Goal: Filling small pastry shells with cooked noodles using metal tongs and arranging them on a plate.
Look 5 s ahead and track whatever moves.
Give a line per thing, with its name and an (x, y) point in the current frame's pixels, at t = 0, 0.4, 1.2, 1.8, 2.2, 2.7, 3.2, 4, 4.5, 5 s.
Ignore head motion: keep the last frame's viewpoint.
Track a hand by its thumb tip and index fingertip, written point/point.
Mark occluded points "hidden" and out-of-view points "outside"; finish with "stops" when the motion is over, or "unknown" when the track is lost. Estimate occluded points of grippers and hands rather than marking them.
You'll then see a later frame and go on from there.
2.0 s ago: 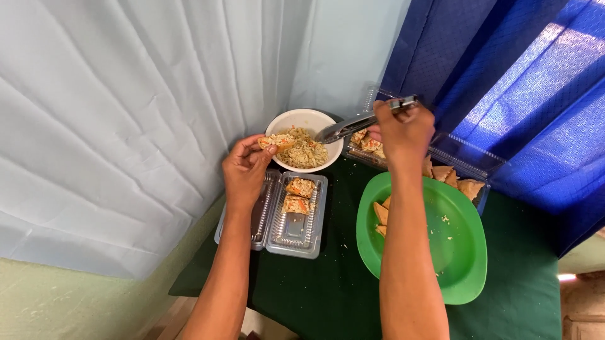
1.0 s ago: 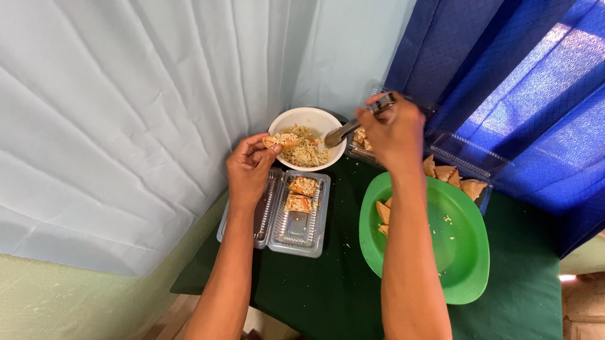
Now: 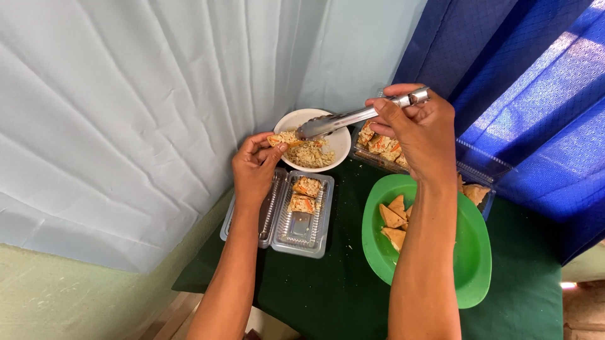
metal tongs: (359, 114) (374, 107) (337, 124) (349, 114) (357, 104) (355, 111) (358, 117) (365, 117) (371, 118) (356, 125)
right hand: (377, 98)/(386, 92) (399, 93)/(403, 89) (362, 109)/(364, 119) (377, 102)/(379, 105) (389, 91)/(394, 92) (389, 93)/(392, 97) (388, 100)/(393, 90) (393, 102)/(396, 93) (383, 108)/(390, 102) (362, 123)/(364, 112)

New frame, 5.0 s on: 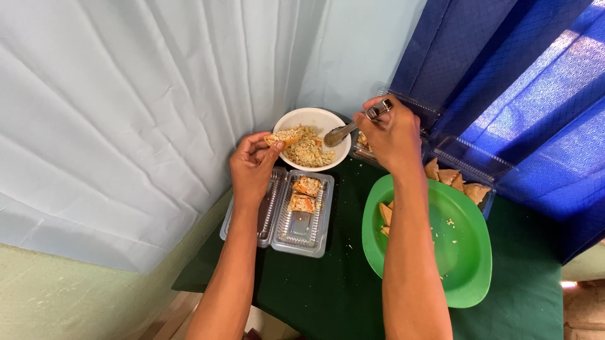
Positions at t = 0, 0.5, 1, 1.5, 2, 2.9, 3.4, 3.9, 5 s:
metal tongs: (355, 124) (363, 112) (349, 115) (341, 120) (335, 124) (333, 124) (341, 125) (337, 125) (349, 125)
right hand: (362, 122)/(364, 111) (382, 101)/(388, 94) (374, 100)/(382, 94) (369, 106)/(371, 111) (360, 108)/(363, 117) (358, 109)/(361, 117) (367, 109)/(370, 118) (362, 109)/(365, 119) (373, 110)/(376, 119)

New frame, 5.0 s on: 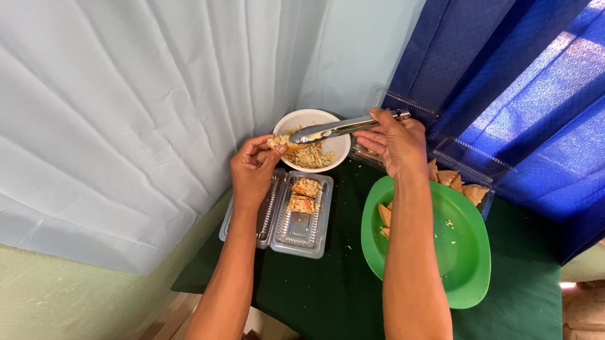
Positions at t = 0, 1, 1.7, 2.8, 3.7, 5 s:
metal tongs: (349, 126) (338, 124) (343, 125) (342, 144) (326, 162) (326, 162)
noodle-filled pastry shell: (284, 143) (279, 144) (281, 144) (285, 143) (234, 181) (292, 221)
left hand: (285, 148)/(273, 137) (287, 148)/(275, 135) (287, 148)/(274, 137) (285, 149)/(273, 139) (233, 188)/(218, 178) (287, 232)/(282, 212)
right hand: (374, 111)/(377, 120) (362, 109)/(367, 118) (367, 109)/(371, 119) (358, 141)/(372, 135) (280, 180)/(271, 180) (293, 163)/(286, 158)

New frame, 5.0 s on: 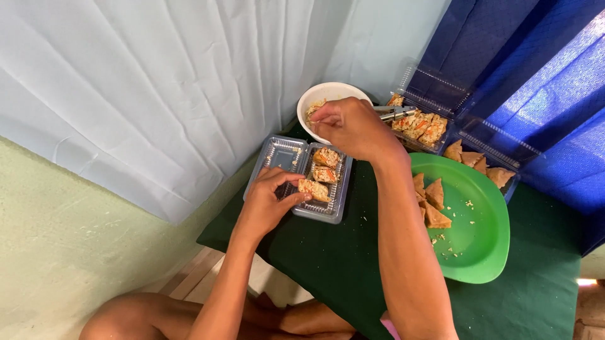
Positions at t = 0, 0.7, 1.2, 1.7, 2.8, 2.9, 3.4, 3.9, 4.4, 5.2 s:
left hand: (308, 198)/(305, 178) (313, 197)/(309, 169) (280, 173)/(287, 161) (270, 165)/(269, 168) (294, 164)/(295, 167) (295, 163)/(295, 165) (303, 135)/(305, 136) (303, 154)/(305, 154) (297, 157)/(298, 163) (303, 157)/(300, 167)
right hand: (321, 130)/(314, 126) (331, 137)/(327, 133) (321, 137)/(312, 132) (296, 163)/(294, 159) (320, 139)/(307, 140) (324, 135)/(313, 137) (348, 128)/(332, 125) stops

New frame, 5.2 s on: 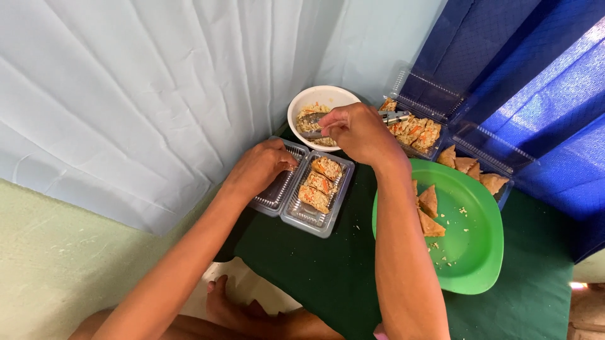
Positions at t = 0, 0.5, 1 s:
left hand: (293, 163)/(290, 173) (299, 133)/(298, 137) (289, 161)/(282, 167)

